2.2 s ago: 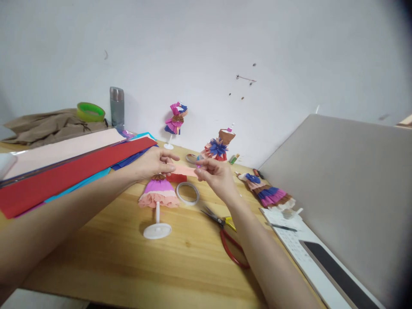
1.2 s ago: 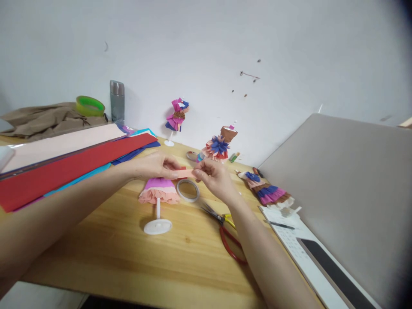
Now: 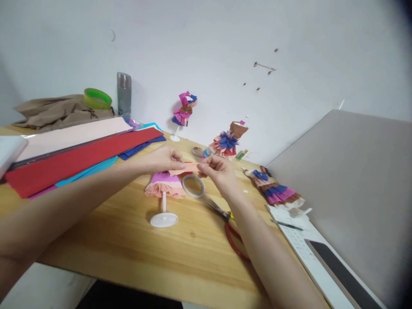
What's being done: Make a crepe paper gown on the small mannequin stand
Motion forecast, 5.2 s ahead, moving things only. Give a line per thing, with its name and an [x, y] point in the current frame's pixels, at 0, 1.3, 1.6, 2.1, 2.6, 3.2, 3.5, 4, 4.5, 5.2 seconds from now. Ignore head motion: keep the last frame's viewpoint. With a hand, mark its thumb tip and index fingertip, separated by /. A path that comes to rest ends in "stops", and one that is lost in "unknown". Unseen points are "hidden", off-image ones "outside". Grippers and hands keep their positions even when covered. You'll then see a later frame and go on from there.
peach crepe paper strip: [185, 168] [193, 165] [192, 169] [193, 166] [195, 157] [193, 138] [191, 140] [190, 143] [192, 141] [189, 139]
red and yellow handled scissors: [228, 218] [228, 218] [228, 218] [228, 218] [228, 218] [228, 218] [228, 218] [234, 206] [227, 169] [204, 163]
left hand: [185, 168]/[178, 171] [184, 165]/[176, 170] [196, 167]/[198, 163] [197, 163]/[194, 168] [198, 156]/[194, 158] [197, 139]/[189, 144] [195, 138]/[187, 145] [191, 141]/[188, 144] [194, 143]/[191, 144] [193, 138]/[189, 141]
right hand: [196, 165]/[202, 168] [205, 160]/[206, 166] [203, 165]/[204, 171] [206, 159]/[206, 164] [207, 148]/[208, 154] [210, 160]/[213, 164] [240, 214]/[220, 206] [237, 215]/[227, 202] [236, 173]/[217, 169] [226, 168]/[196, 168]

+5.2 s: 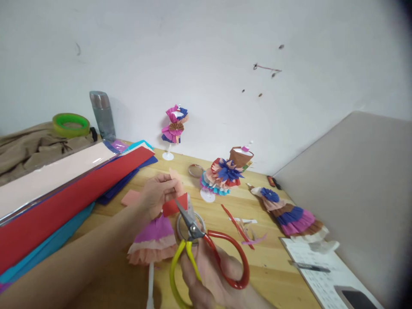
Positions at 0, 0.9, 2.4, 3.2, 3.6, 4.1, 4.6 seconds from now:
peach crepe paper strip: [176, 183] [183, 187] [186, 192] [185, 192] [184, 188] [187, 192] [188, 193]
red and yellow handled scissors: [196, 235] [200, 223] stops
left hand: [182, 181]/[177, 185] [186, 187]/[183, 188] [192, 191]/[188, 194] [190, 185]/[187, 191] [187, 185]/[186, 190] [191, 191]/[188, 197] [190, 193]/[189, 198]
right hand: [228, 257]/[186, 243] [195, 241]/[190, 211] [193, 237]/[192, 228] [189, 231]/[187, 224] [191, 236]/[193, 229] [190, 238]/[190, 229] [190, 236]/[193, 232]

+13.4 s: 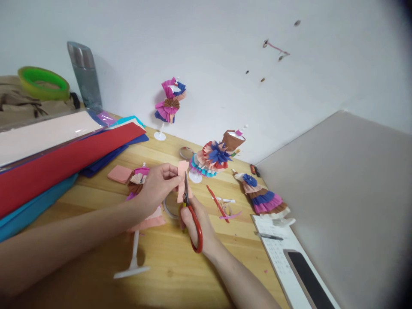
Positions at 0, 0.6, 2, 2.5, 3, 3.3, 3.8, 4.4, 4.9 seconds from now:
left hand: [187, 180]/[182, 178] [189, 181]/[183, 178] [187, 179]/[183, 181] [185, 175]/[178, 177] [185, 176]/[180, 182] [185, 178]/[181, 184] [187, 179]/[183, 184] [188, 183]/[185, 187] [190, 184]/[186, 188]

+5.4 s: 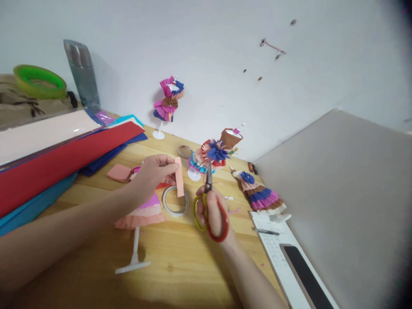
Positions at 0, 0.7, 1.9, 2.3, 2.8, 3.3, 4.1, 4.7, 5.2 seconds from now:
peach crepe paper strip: [179, 177] [178, 172] [171, 160] [178, 172] [181, 179] [179, 167] [171, 156] [173, 162] [174, 164]
red and yellow handled scissors: [209, 191] [234, 199] [192, 181] [192, 172] [203, 180] [197, 185] [181, 180] [180, 185] [180, 184]
left hand: [184, 167]/[178, 172] [180, 163]/[176, 167] [173, 146]/[167, 152] [182, 164]/[175, 167] [186, 164]/[178, 177] [185, 160]/[175, 172] [174, 149]/[169, 159] [178, 153]/[175, 164] [175, 158]/[176, 166]
right hand: [207, 189]/[197, 195] [231, 199]/[225, 192] [182, 187]/[187, 170] [172, 181]/[184, 171] [190, 175]/[190, 169] [184, 182]/[183, 174] [174, 188]/[171, 188] [171, 188]/[167, 185] [169, 185]/[168, 184]

